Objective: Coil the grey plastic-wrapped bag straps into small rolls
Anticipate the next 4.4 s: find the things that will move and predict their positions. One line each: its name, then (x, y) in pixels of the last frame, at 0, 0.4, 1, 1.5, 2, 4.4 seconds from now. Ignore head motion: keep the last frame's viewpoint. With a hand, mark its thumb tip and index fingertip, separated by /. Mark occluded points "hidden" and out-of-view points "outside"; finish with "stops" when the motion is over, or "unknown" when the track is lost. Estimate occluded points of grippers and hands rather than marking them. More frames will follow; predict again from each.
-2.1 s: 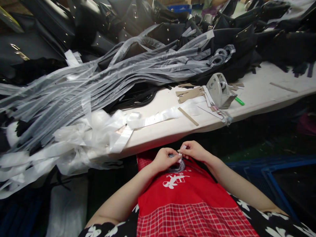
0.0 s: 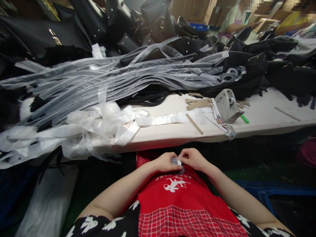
grey plastic-wrapped strap: (177, 165) (175, 154) (176, 147) (178, 149) (179, 149) (233, 74)
brown and white paper strip: (179, 162) (179, 148) (182, 147) (186, 149) (187, 149) hidden
left hand: (182, 170)/(178, 163) (181, 146)/(180, 146) (185, 148)/(181, 145) (189, 150)/(184, 148) (190, 149)/(185, 146) unknown
right hand: (180, 159)/(180, 160) (185, 153)/(178, 145) (240, 113)/(239, 110) (241, 108)/(239, 110) (237, 117)/(237, 122) (202, 112)/(202, 114)

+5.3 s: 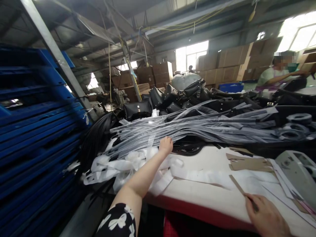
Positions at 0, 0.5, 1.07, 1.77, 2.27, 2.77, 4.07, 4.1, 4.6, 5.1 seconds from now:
grey plastic-wrapped strap: hidden (165, 129) outside outside outside outside outside outside outside outside
left hand: (172, 140)/(172, 141) (166, 131)/(164, 130) outside (200, 200)/(196, 197) outside outside (237, 198)/(244, 205) (234, 196)/(241, 201) (262, 232)/outside outside
right hand: (249, 203)/(246, 197) (247, 199)/(245, 195) (243, 177)/(237, 179) unknown

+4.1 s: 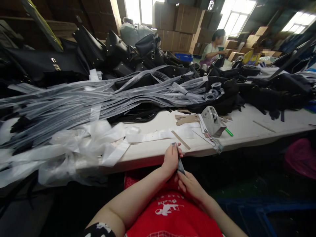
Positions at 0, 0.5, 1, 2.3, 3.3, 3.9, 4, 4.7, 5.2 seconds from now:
grey plastic-wrapped strap: (180, 165) (188, 169) (200, 167) (178, 141) (183, 159) (181, 150) (182, 149) (180, 166) (172, 188)
left hand: (176, 143)/(179, 144) (187, 156)/(188, 177) (190, 169)/(185, 168) (169, 128)/(177, 139) (186, 154)/(178, 168) (175, 141)/(179, 146) (182, 153)/(181, 152) (180, 154)/(182, 155) (174, 174)/(176, 177)
right hand: (176, 173)/(174, 184) (193, 179)/(186, 166) (210, 169)/(205, 181) (197, 165)/(195, 162) (190, 159)/(189, 160) (184, 149)/(180, 147) (185, 149)/(182, 149) (181, 170)/(179, 168) (176, 160)/(175, 160)

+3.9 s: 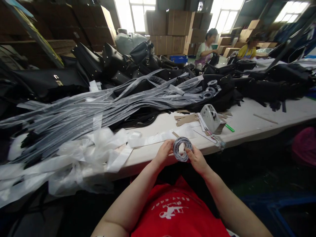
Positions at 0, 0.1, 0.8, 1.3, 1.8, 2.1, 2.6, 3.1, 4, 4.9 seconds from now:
grey plastic-wrapped strap: (182, 149) (183, 148) (182, 166) (177, 188) (175, 189) (174, 191) (175, 189) (175, 190) (176, 187) (176, 188)
brown and white paper strip: (176, 134) (176, 134) (176, 134) (176, 134) (177, 136) (161, 171) (174, 174) (188, 169) (183, 164) (166, 174)
left hand: (175, 141)/(180, 146) (183, 152)/(182, 152) (182, 153)/(184, 154) (178, 174)/(181, 177) (175, 175)/(175, 180) (176, 174)/(178, 178) (180, 174)/(182, 178) (176, 178)/(178, 180) (182, 186)/(178, 183) (178, 182)/(176, 179)
right hand: (185, 148)/(182, 147) (186, 148)/(184, 149) (184, 170)/(183, 168) (179, 160)/(178, 160) (187, 141)/(185, 140) (188, 179)/(192, 185) (182, 187)/(187, 192) (186, 186)/(189, 189) (177, 175)/(179, 178) (178, 179)/(181, 182)

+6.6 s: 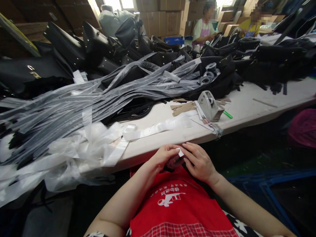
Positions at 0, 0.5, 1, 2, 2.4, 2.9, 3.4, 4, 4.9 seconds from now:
grey plastic-wrapped strap: (175, 159) (178, 162) (180, 164) (172, 153) (169, 152) (170, 146) (209, 72) stops
brown and white paper strip: (180, 153) (180, 157) (183, 159) (172, 148) (169, 148) (172, 148) hidden hidden hidden
left hand: (181, 150)/(183, 149) (181, 154)/(182, 154) (184, 155)/(184, 155) (174, 149)/(172, 145) (168, 146)/(169, 144) (170, 148)/(173, 143) (167, 149)/(168, 144) (130, 117)/(129, 114) (138, 117)/(141, 117)
right hand: (189, 157)/(183, 146) (222, 102)/(221, 104) unknown

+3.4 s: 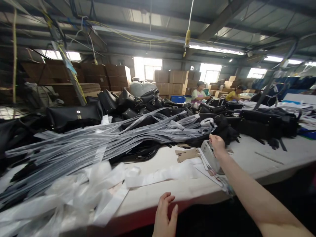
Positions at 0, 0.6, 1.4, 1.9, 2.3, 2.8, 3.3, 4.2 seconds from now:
grey plastic-wrapped strap: hidden hidden (157, 156) (230, 184) outside outside outside (208, 205)
left hand: (174, 205)/(174, 198) (140, 159)/(139, 156) (148, 162)/(151, 161) (179, 220)/(176, 220) outside outside outside (204, 216)/(205, 227)
right hand: (205, 136)/(204, 139) (180, 183)/(180, 178) (181, 175)/(178, 175) unknown

